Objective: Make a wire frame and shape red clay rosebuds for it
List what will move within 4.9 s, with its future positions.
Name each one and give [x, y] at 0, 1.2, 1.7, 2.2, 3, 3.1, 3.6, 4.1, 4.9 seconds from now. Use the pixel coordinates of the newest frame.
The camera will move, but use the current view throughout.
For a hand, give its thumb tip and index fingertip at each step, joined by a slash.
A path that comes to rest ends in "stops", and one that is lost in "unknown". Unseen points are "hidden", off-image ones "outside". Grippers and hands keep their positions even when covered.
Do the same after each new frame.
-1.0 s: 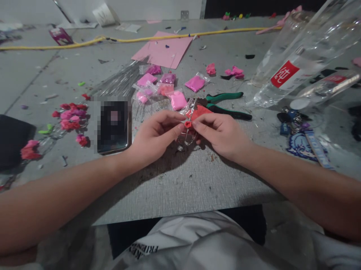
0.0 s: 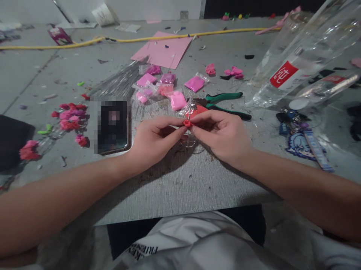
wire frame with red rosebud: [188, 133] [189, 136] [189, 137] [189, 141] [184, 158] stops
red clay lump: hidden hidden hidden hidden hidden [166, 127] [184, 123] [188, 125] hidden
left hand: [190, 130]/[189, 124] [190, 133]/[189, 125] [189, 133]/[190, 125] [190, 138]/[189, 125] unknown
right hand: [189, 127]/[190, 124] [187, 127]/[188, 127] [187, 128]/[187, 127] [196, 119]/[195, 119] [209, 107]/[207, 111] [208, 107]/[206, 111] [188, 128]/[184, 124] [192, 128]/[186, 126] [209, 104]/[208, 113]

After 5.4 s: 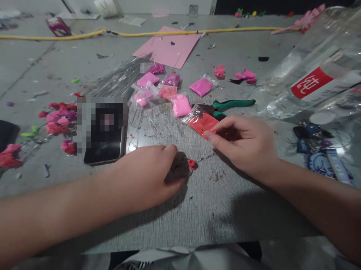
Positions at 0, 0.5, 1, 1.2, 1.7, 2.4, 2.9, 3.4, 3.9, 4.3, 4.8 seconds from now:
wire frame with red rosebud: [188, 166] [171, 138] stops
red clay lump: hidden hidden [190, 148] [191, 149] [189, 154] [189, 164] [191, 196] [192, 198] [187, 211] [192, 203] [190, 152]
left hand: [181, 176]/[169, 166] [163, 148]/[155, 139] [194, 151]/[194, 142] [195, 152]/[196, 147] [196, 159]/[197, 148] [194, 169]/[198, 169] [200, 212]/[197, 204] [198, 209]/[206, 210] [193, 221]/[201, 230] [196, 213]/[209, 213] [194, 156]/[192, 153]
right hand: [206, 131]/[212, 138] [195, 155]/[204, 160] [206, 149]/[192, 145] [201, 153]/[191, 151] [198, 158]/[192, 157] [201, 145]/[204, 153] [197, 148]/[194, 153] [194, 163]/[191, 161] [190, 165]/[196, 157] [195, 148]/[197, 152] [198, 154]/[196, 155]

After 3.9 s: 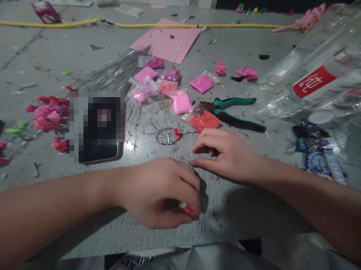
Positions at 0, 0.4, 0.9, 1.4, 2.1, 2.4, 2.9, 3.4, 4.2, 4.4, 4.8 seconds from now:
red clay lump: [189, 211] [195, 203] [192, 150] [200, 152] hidden hidden hidden [192, 145] stops
red clay petal: hidden hidden hidden hidden hidden hidden hidden hidden [196, 165] [206, 154] [220, 140]
left hand: [195, 221]/[204, 231] [198, 213]/[213, 213] [196, 155]/[194, 151] [195, 160]/[200, 156] [187, 152]/[192, 141] [194, 153]/[193, 155] [198, 161]/[196, 167] [199, 161]/[195, 166] [194, 167]/[187, 175] [196, 160]/[191, 168] [196, 165]/[199, 158]
right hand: [191, 164]/[196, 156] [196, 147]/[198, 150] [200, 153]/[197, 153] [203, 155]/[206, 160] [200, 139]/[205, 141] [203, 138]/[203, 142] [212, 150]/[198, 150] [199, 168]/[190, 165] [194, 168]/[198, 162] [202, 156]/[200, 150] [215, 140]/[213, 144]

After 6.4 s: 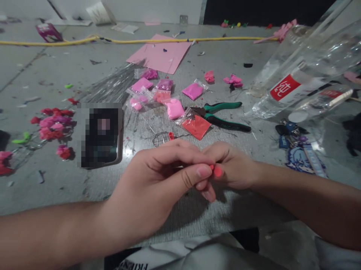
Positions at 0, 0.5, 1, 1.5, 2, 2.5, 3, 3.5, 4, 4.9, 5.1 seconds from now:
red clay lump: [185, 147] [185, 147] [185, 147] [185, 147] [185, 147] [185, 147] [185, 147] [187, 149] [190, 152] hidden hidden
small red clay rosebud: [212, 167] [211, 170] [208, 167] [205, 165] [203, 166] [197, 172] [193, 177] stops
left hand: [213, 167]/[220, 178] [216, 170]/[222, 175] [212, 172]/[215, 169] [211, 170]/[211, 166] [212, 172]/[212, 167] [195, 175]/[195, 174] [179, 153]/[182, 144] [189, 153]/[186, 151] [189, 159]/[193, 159] [184, 152]/[187, 147] [189, 154]/[189, 157]
right hand: [212, 169]/[200, 195] [209, 170]/[200, 194] [209, 165]/[201, 189] [208, 164]/[201, 188] [209, 164]/[201, 186] [224, 107]/[204, 140] [214, 116]/[202, 141] [195, 149]/[189, 147] [194, 156]/[191, 158] [192, 143]/[196, 149] [195, 145]/[191, 147]

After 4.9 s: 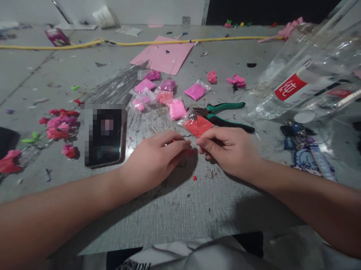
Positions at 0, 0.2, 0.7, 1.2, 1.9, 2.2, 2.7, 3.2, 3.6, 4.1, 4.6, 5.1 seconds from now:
small red clay rosebud: [195, 178] [195, 178] [195, 178] [195, 178] [195, 178] [195, 178] [194, 180] [195, 175] [195, 171] [196, 165] [188, 150] [196, 162]
red clay petal: hidden hidden hidden [192, 160] [197, 152] [209, 141] [209, 140] [210, 135] [209, 136] [234, 106] [204, 163] [200, 163]
left hand: [186, 153]/[189, 148] [190, 154]/[191, 158] [193, 158]/[188, 166] [194, 162]/[188, 168] [194, 166]/[189, 173] [189, 180]/[203, 171] [191, 178]/[197, 183] [192, 179]/[198, 183] [190, 179]/[195, 180] [195, 168]/[196, 168] [192, 157]/[187, 152] [199, 167]/[193, 162]
right hand: [194, 143]/[197, 149] [197, 146]/[192, 147] [195, 162]/[184, 160] [195, 161]/[188, 164] [194, 153]/[194, 153] [207, 137]/[197, 151] [208, 135]/[199, 149] [208, 134]/[198, 147] [206, 134]/[197, 147] [237, 103]/[217, 134] [200, 163]/[204, 175] [198, 161]/[197, 177]

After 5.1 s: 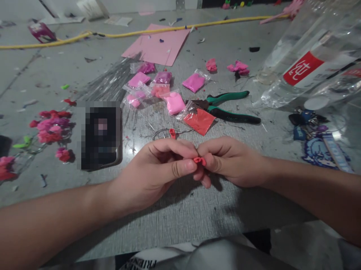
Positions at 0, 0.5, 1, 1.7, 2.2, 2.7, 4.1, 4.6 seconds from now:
small red clay rosebud: [198, 160] [200, 164] [201, 165] [197, 158] [198, 160] [196, 155] [195, 177] [195, 177]
left hand: [202, 166]/[194, 162] [201, 170]/[200, 164] [199, 169]/[206, 166] [198, 166]/[202, 161] [199, 166]/[202, 163] [197, 163]/[201, 158] [194, 154]/[192, 150] [191, 156]/[193, 154]
right hand: [200, 160]/[200, 177] [201, 164]/[203, 182] [200, 165]/[201, 182] [200, 153]/[201, 176] [196, 156]/[202, 165] [199, 136]/[205, 152] [194, 152]/[192, 155] [197, 151]/[199, 156]

